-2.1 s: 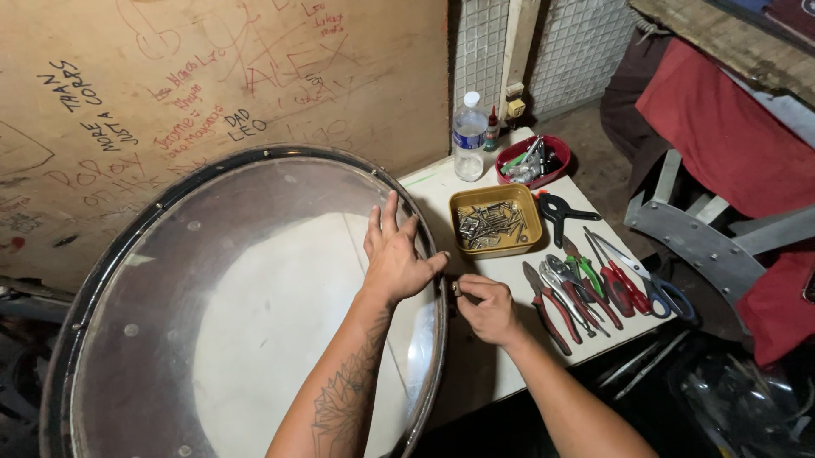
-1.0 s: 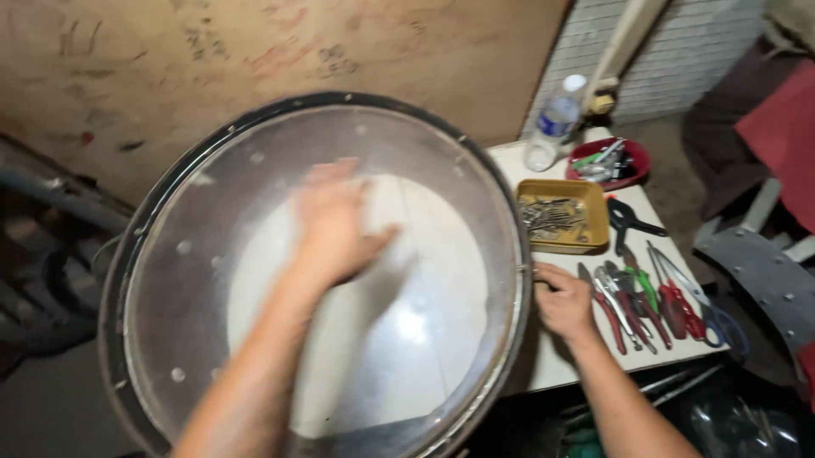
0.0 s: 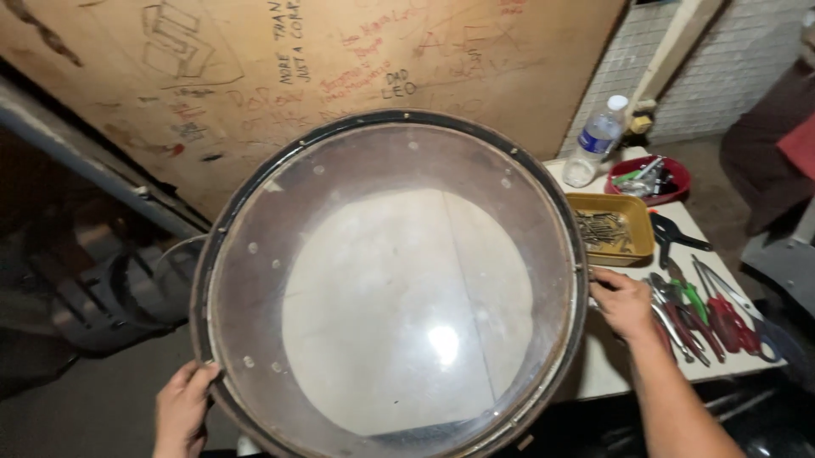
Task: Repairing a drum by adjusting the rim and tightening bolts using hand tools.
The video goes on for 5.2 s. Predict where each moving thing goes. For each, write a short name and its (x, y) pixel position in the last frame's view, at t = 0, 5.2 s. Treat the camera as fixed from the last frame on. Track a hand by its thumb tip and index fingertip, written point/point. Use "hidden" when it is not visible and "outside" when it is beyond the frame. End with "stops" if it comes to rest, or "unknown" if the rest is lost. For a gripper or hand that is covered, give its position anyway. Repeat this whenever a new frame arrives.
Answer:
large drum with clear head and black rim: (391, 290) (371, 299)
left hand: (210, 370)/(212, 365) (447, 455)/(440, 457)
right hand: (592, 286)/(594, 273) outside/(540, 397)

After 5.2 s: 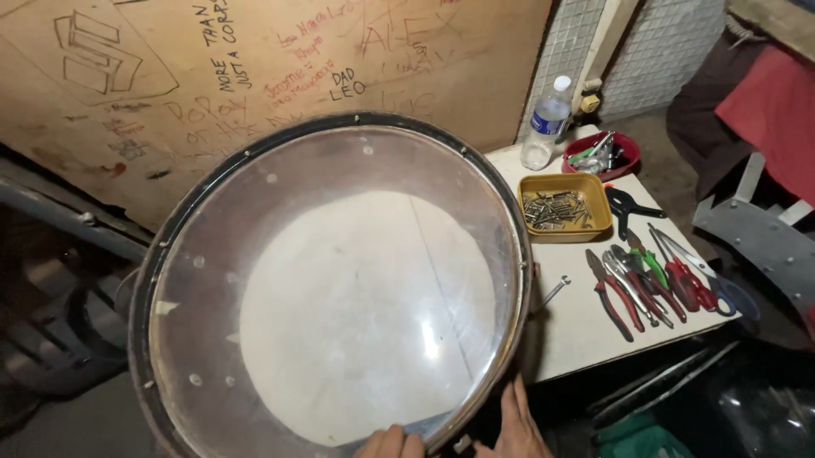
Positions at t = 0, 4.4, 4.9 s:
large drum with clear head and black rim: (331, 295) (293, 310) (316, 302)
left hand: (417, 439)/(409, 443) outside outside
right hand: (470, 444)/(507, 372) (568, 206)/(567, 206) (559, 245)/(550, 229)

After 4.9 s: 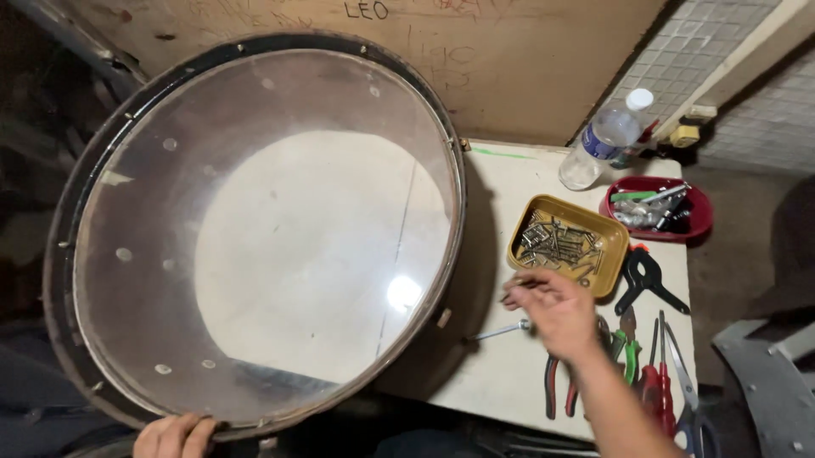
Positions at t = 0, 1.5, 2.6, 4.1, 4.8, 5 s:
large drum with clear head and black rim: (257, 235) (236, 240) (241, 236) (255, 239) stops
metal tension bolt: (525, 286) (440, 323) (446, 338) (468, 316) (466, 321) (460, 325)
left hand: (211, 429)/(212, 421) (229, 416)/(226, 405) (219, 408)/(224, 403) (233, 434)/(223, 414) (225, 426)/(222, 410) (227, 429)/(223, 414)
right hand: (516, 298)/(517, 274) (432, 324)/(431, 311) (432, 339)/(437, 325) (457, 328)/(456, 313) (452, 325)/(461, 310) (446, 327)/(447, 312)

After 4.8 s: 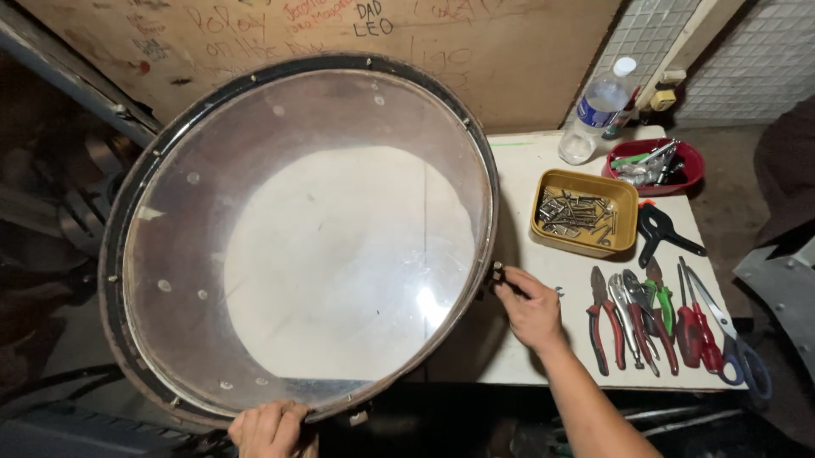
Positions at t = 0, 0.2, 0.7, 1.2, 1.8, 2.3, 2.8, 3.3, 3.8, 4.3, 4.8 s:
large drum with clear head and black rim: (301, 242) (300, 242) (298, 241) (295, 239) (291, 242) (288, 244) (289, 244) (290, 246) stops
right hand: (501, 290)/(504, 276) (499, 289)/(497, 275) (504, 285)/(507, 258) (499, 271)/(495, 261) (494, 271)/(499, 262) (489, 283)/(498, 255) (494, 274)/(493, 261) (496, 295)/(501, 275) (498, 289)/(497, 290) (495, 278)/(496, 263) (495, 273)/(494, 262)

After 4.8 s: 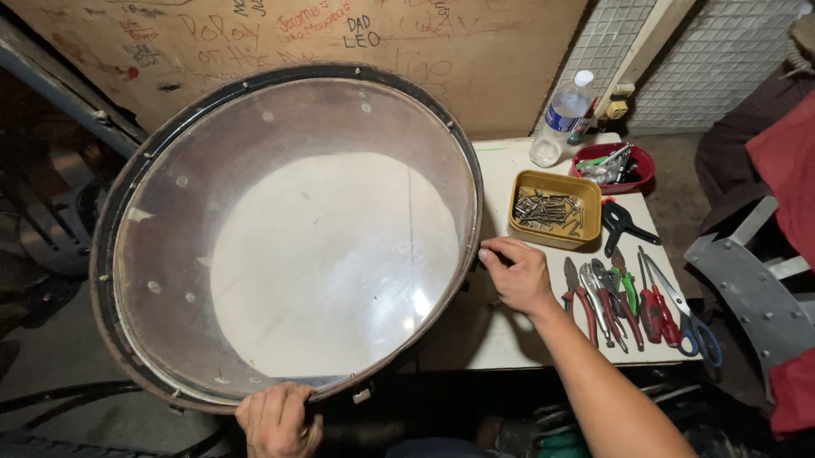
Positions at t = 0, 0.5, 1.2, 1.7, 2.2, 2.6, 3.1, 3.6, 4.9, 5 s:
right hand: (486, 256)/(485, 246) (486, 255)/(486, 246) (487, 259)/(484, 245) (484, 257)/(483, 247) (484, 269)/(483, 250) (484, 270)/(487, 252) (499, 265)/(495, 241) (482, 261)/(487, 242) stops

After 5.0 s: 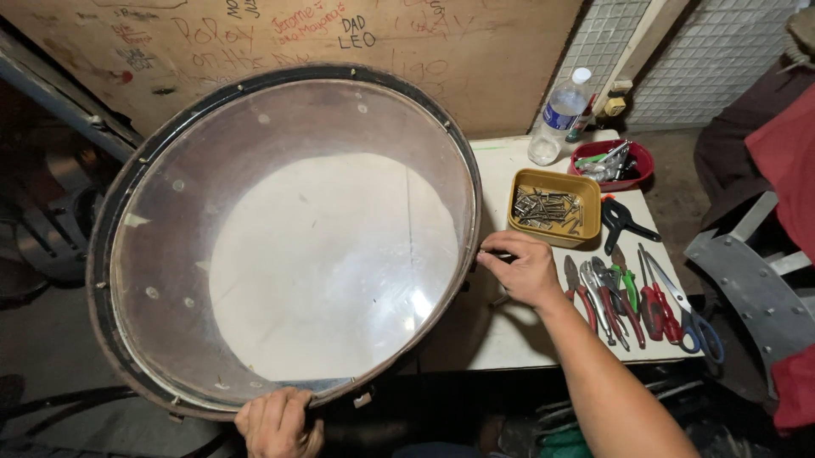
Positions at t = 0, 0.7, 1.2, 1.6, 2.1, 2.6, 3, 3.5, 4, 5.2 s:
right hand: (483, 258)/(484, 249) (486, 258)/(482, 244) (484, 258)/(484, 248) (484, 273)/(481, 252) (485, 267)/(479, 259) (485, 269)/(485, 260) (485, 270)/(500, 240) (484, 268)/(494, 236) stops

